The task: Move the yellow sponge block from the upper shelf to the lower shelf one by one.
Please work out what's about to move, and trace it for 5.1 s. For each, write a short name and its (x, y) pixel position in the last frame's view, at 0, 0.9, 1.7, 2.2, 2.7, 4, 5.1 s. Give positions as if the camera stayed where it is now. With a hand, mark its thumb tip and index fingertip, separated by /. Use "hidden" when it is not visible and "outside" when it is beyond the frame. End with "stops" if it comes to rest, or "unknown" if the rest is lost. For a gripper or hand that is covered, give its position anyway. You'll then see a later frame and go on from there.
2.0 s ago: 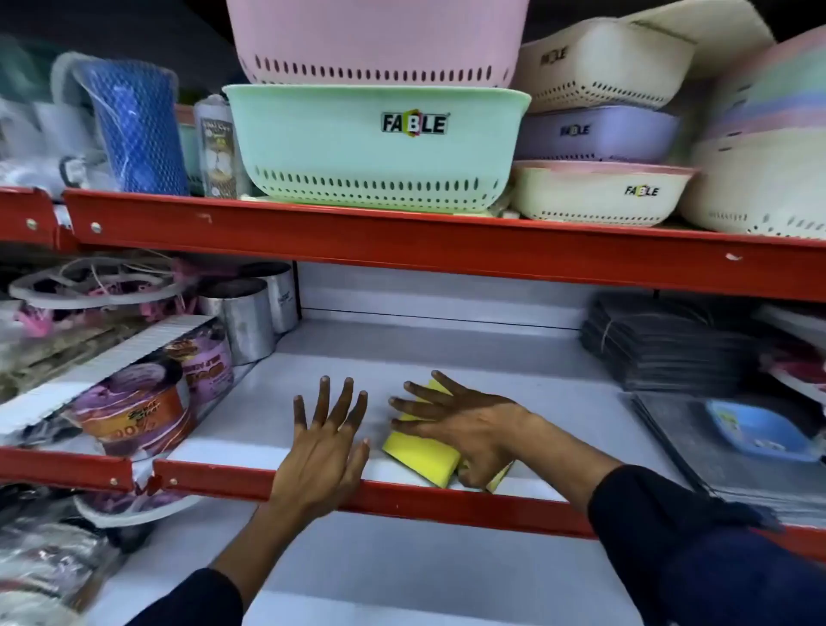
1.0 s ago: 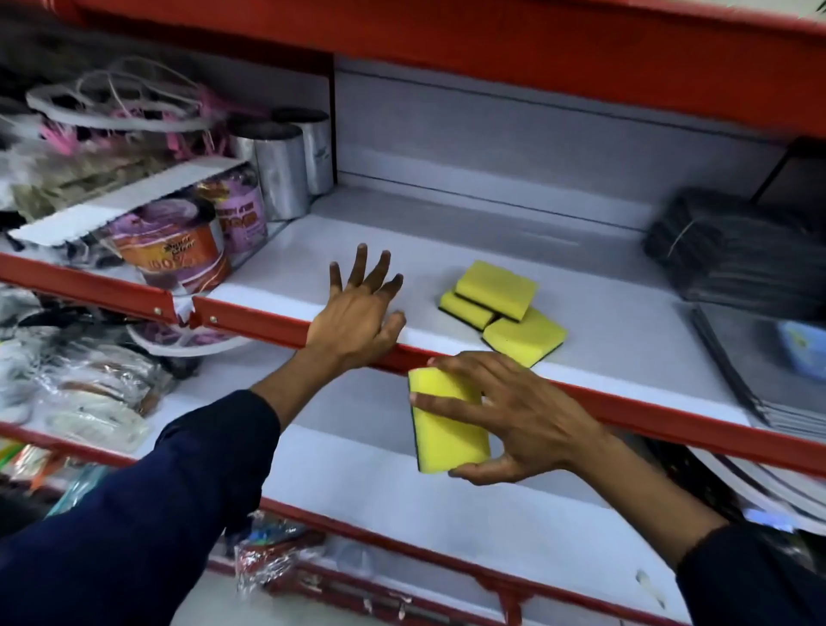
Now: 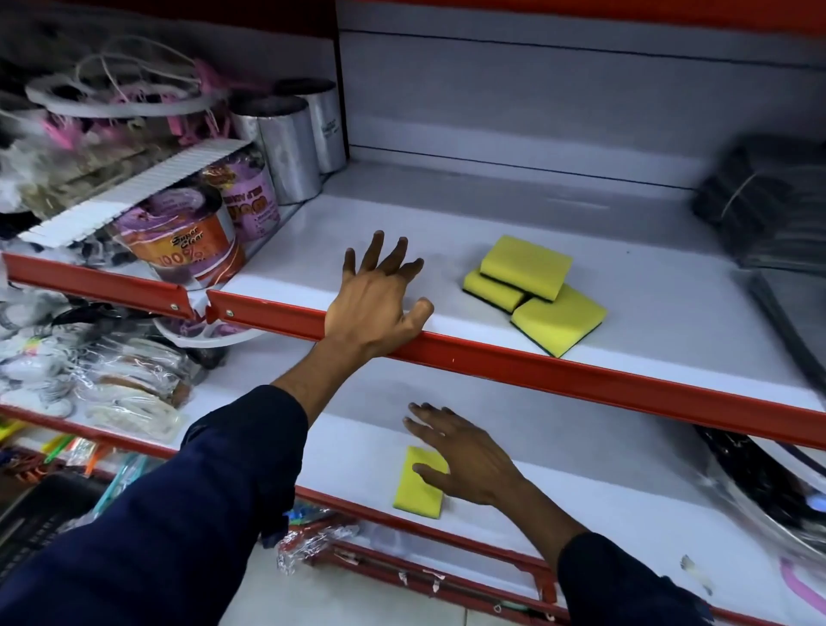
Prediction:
yellow sponge block: (527, 266) (512, 270) (510, 367) (487, 465) (469, 493) (489, 513) (489, 513)
yellow sponge block: (559, 320) (559, 320) (559, 320) (559, 320) (559, 320) (600, 315) (528, 507)
left hand: (423, 296)/(420, 259) (434, 295)/(422, 251) (432, 296)/(418, 260) (432, 295)/(418, 261) (429, 294)/(416, 264) (482, 332)/(473, 282) (482, 330)/(471, 288)
right hand: (415, 462)/(408, 414) (499, 282)/(498, 227) (479, 381)/(495, 331) (464, 472)/(484, 447) (450, 465)/(479, 447) (562, 341)/(586, 264) (520, 537)/(507, 477)

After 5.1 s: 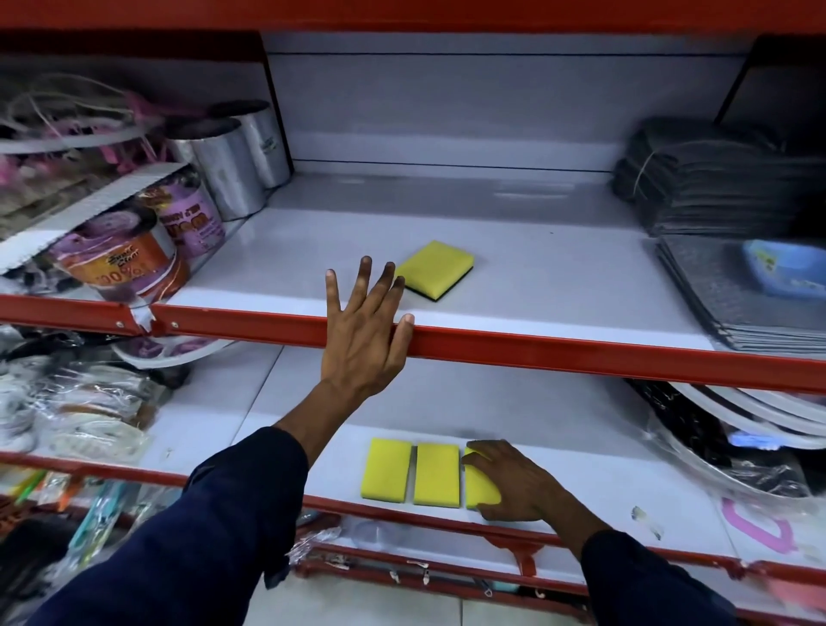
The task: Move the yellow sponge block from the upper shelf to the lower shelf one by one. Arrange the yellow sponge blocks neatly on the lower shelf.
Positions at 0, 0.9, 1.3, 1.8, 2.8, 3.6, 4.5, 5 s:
yellow sponge block: (484, 479) (470, 481) (470, 481) (470, 481) (470, 481) (470, 481) (474, 493) (474, 493)
yellow sponge block: (434, 268) (434, 268) (428, 269) (473, 279) (515, 484) (509, 485) (519, 496) (518, 497)
left hand: (407, 313)/(398, 278) (404, 315)/(398, 276) (404, 315)/(394, 273) (405, 315)/(394, 276) (404, 313)/(394, 285) (474, 477)/(476, 440) (476, 500)/(483, 467) (452, 486)/(464, 453)
right hand: (478, 509)/(464, 455) (464, 329)/(467, 283) (414, 293)/(443, 234) (465, 323)/(482, 227) (523, 516)/(516, 440) (519, 480)/(510, 443) (520, 507)/(515, 477) (518, 509)/(510, 476)

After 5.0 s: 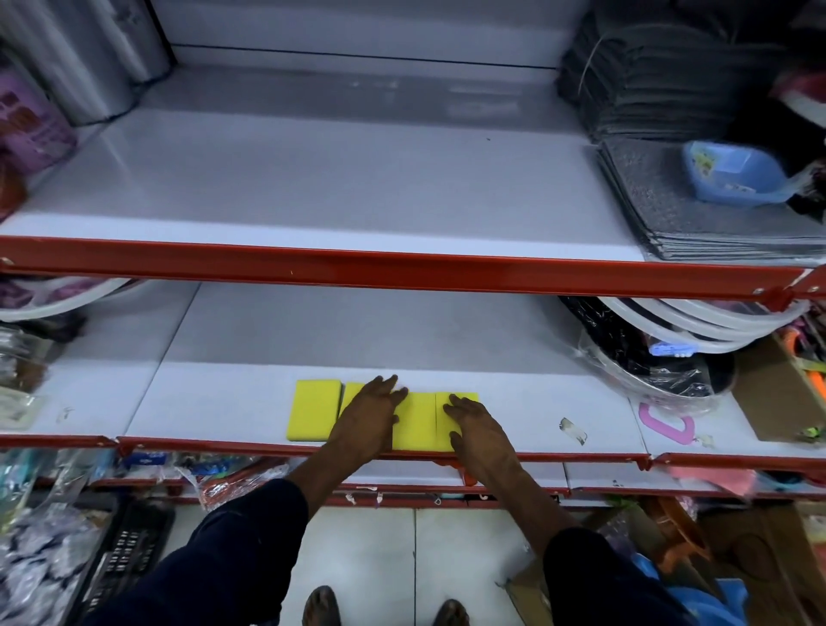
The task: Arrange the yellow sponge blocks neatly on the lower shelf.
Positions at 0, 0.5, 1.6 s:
left hand: (388, 417)/(401, 384) (367, 433)/(372, 396) (313, 434)/(328, 398)

